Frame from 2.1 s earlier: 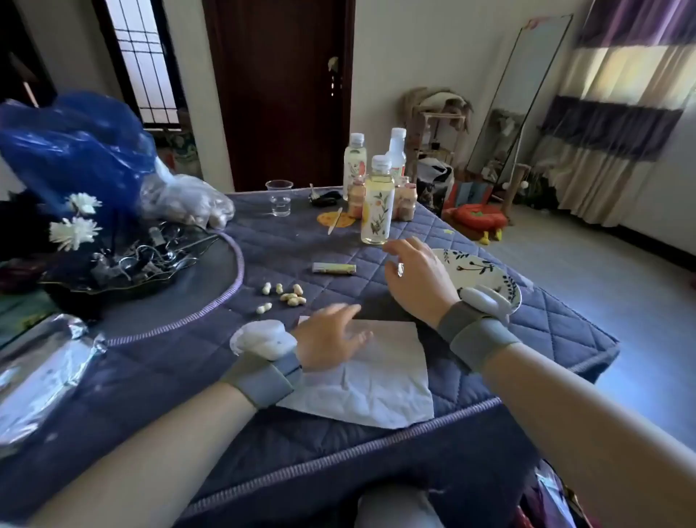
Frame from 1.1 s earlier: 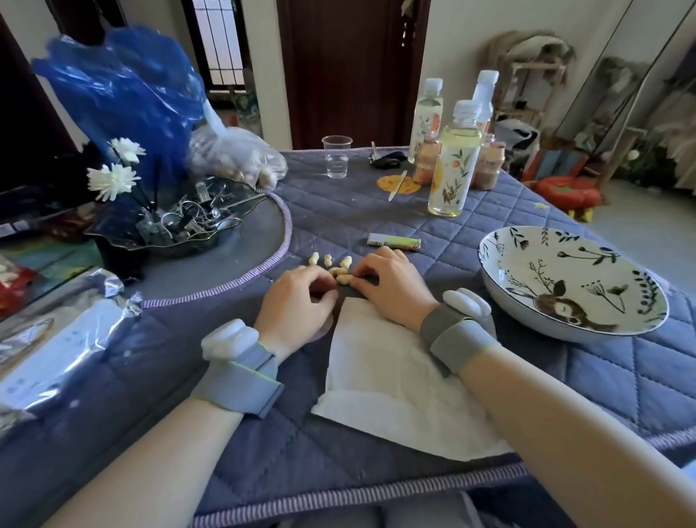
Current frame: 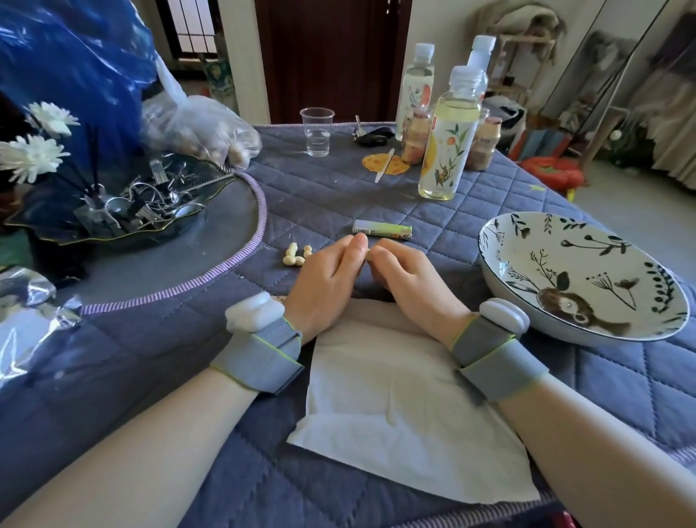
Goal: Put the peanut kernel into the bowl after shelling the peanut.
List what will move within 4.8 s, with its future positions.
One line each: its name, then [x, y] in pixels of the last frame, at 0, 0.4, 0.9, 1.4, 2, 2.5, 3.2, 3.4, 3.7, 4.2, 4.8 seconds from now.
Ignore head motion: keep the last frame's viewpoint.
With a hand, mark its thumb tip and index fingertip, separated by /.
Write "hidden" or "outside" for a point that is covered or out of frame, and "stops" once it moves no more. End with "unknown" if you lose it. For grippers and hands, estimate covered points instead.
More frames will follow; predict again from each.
peanut in shell: hidden hidden [372, 255] [395, 299] [407, 315] [405, 309] [414, 311] [418, 313] [420, 305] [424, 309] [425, 315]
left hand: [361, 233]/[371, 264] [370, 235]/[365, 268] [364, 230]/[372, 264] [391, 262]/[388, 298] [396, 272]/[386, 313] [392, 271]/[387, 307] [408, 274]/[397, 306] [409, 290]/[409, 289] [409, 275]/[400, 297] [406, 281]/[403, 303] [410, 289]/[405, 307]
right hand: [370, 247]/[374, 274] [372, 244]/[382, 269] [376, 239]/[384, 273] [399, 280]/[403, 309] [401, 320]/[403, 316] [415, 333]/[401, 331] [412, 296]/[417, 309] [416, 298]/[419, 311] [423, 286]/[427, 298] stops

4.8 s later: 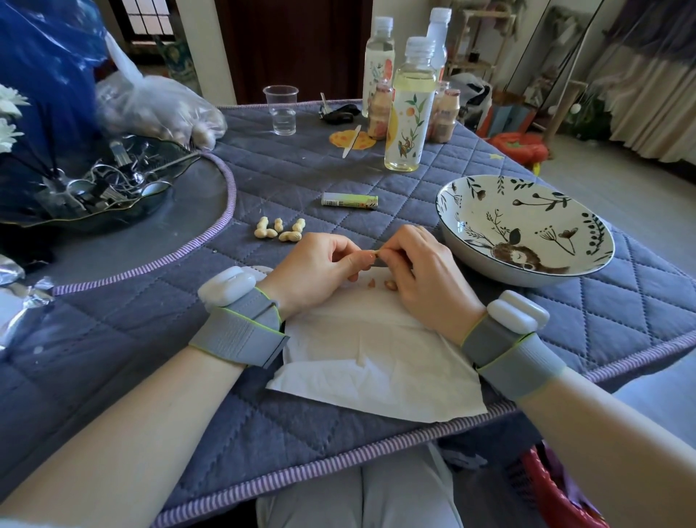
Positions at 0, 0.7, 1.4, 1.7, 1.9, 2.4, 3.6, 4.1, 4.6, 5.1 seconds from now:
peanut in shell: [376, 254] [374, 256] [388, 249] [399, 278] [386, 295] stops
left hand: [374, 249]/[371, 265] [375, 283]/[365, 278] [369, 289]/[376, 287] [362, 271]/[377, 270] [368, 268]/[372, 274] [345, 263]/[344, 263] [337, 247]/[343, 246] [483, 193]/[489, 190] [501, 241]/[496, 229] [378, 194]/[381, 199]
right hand: [384, 248]/[387, 258] [386, 250]/[389, 257] [398, 245]/[398, 248] [405, 274]/[401, 270] [405, 283]/[389, 287] [406, 265]/[399, 265] [387, 221]/[379, 222] [533, 204]/[528, 218] [525, 228]/[521, 237] [431, 176]/[423, 188]

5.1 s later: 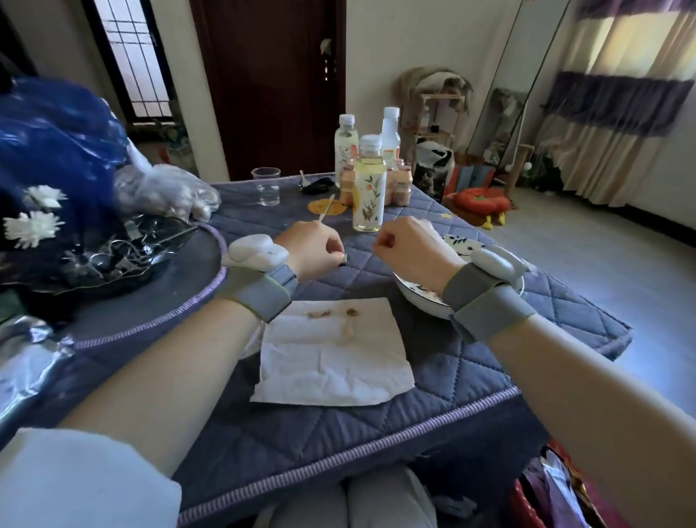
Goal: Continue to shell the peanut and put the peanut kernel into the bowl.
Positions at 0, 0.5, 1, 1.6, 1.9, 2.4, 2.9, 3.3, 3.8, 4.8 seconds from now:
peanut in darker shell: [274, 290] [274, 290] [276, 282] hidden hidden hidden [312, 271] [319, 287] [320, 283] [323, 276]
left hand: [342, 254]/[345, 258] [262, 305]/[269, 305] [254, 287]/[258, 290] [298, 266]/[291, 289] [301, 263]/[296, 284] [304, 261]/[296, 286] [305, 255]/[311, 287] [315, 273]/[314, 291] [321, 269]/[320, 277] [321, 272]/[322, 276]
right hand: [379, 240]/[375, 248] [291, 284]/[293, 287] [281, 276]/[288, 274] [300, 274]/[304, 275] [305, 268]/[315, 287] [308, 268]/[320, 286] [314, 271]/[325, 289] [322, 278]/[328, 296] [322, 279]/[330, 285] [324, 272]/[330, 292]

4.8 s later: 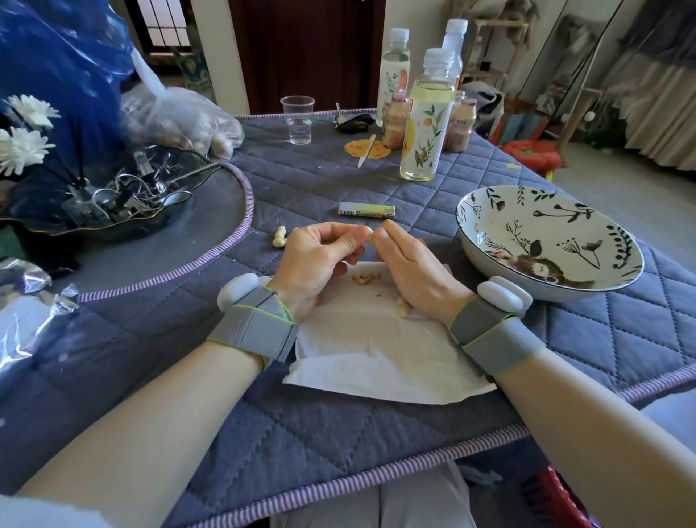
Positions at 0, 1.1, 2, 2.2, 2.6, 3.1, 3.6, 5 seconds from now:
peanut in darker shell: [371, 233] [364, 251] [366, 272] [366, 277] [367, 287] [361, 319] stops
left hand: [370, 227]/[372, 233] [365, 242]/[362, 250] [368, 276]/[365, 272] [373, 294]/[369, 286] [375, 292]/[364, 282] [368, 276]/[360, 279] [341, 261]/[339, 269] [358, 273]/[363, 277]
right hand: [373, 228]/[378, 253] [367, 248]/[368, 256] [385, 249]/[386, 263] [384, 266]/[391, 272] [393, 253]/[398, 256] [413, 254]/[394, 256] [382, 271]/[366, 267] [382, 272]/[378, 274]

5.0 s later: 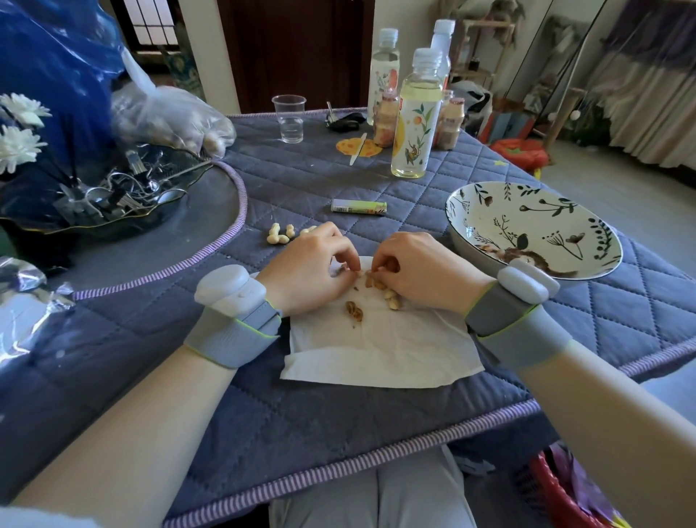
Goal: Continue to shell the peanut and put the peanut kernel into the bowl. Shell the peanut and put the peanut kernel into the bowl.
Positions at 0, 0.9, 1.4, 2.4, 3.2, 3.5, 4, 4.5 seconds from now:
peanut in shell: hidden hidden [319, 228] hidden hidden [315, 208] [355, 210] hidden
left hand: [352, 268]/[357, 271] [371, 236]/[377, 236] [511, 226]/[515, 230] [382, 188]/[383, 195] [279, 266]/[286, 259] [285, 245]/[294, 242] [344, 200]/[348, 234] [353, 208]/[347, 242]
right hand: [375, 266]/[371, 268] [436, 200]/[421, 207] [543, 231]/[534, 240] [429, 191]/[421, 198] [307, 232]/[314, 228] [325, 201]/[318, 204] [362, 205]/[357, 201] [359, 212]/[356, 240]

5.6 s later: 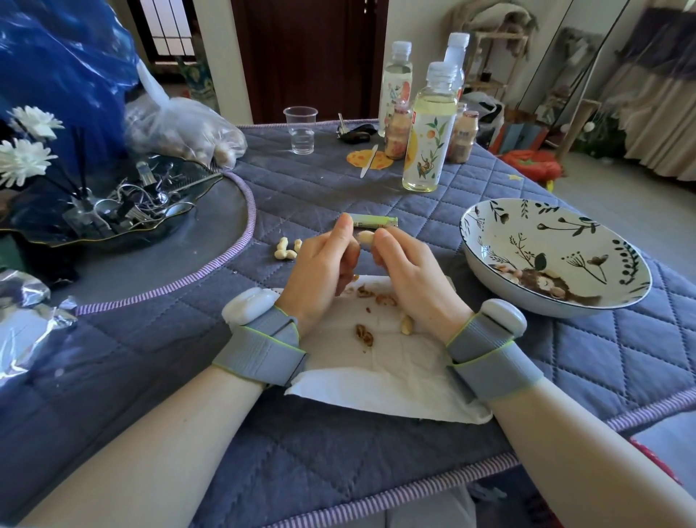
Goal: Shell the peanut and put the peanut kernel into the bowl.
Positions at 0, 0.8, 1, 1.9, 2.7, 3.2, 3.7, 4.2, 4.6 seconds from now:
peanut in shell: [365, 238] hidden hidden hidden [403, 321] [392, 315] [379, 331] stops
pair of peanut kernels: hidden hidden hidden hidden [415, 376] [415, 376] [415, 376] [406, 390] hidden
left hand: [347, 211]/[353, 260] [359, 222]/[361, 257] [363, 225]/[361, 260] [372, 237]/[375, 267] [389, 307]/[392, 308] [377, 312]/[380, 309] [358, 275]/[357, 275] [354, 275]/[348, 275] [352, 277]/[360, 246]
right hand: [374, 230]/[373, 261] [364, 241]/[373, 272] [370, 238]/[377, 273] [383, 242]/[381, 270] [435, 282]/[427, 305] [419, 300]/[411, 288] [401, 346]/[386, 327] [386, 368]/[374, 358] [391, 364]/[386, 359]

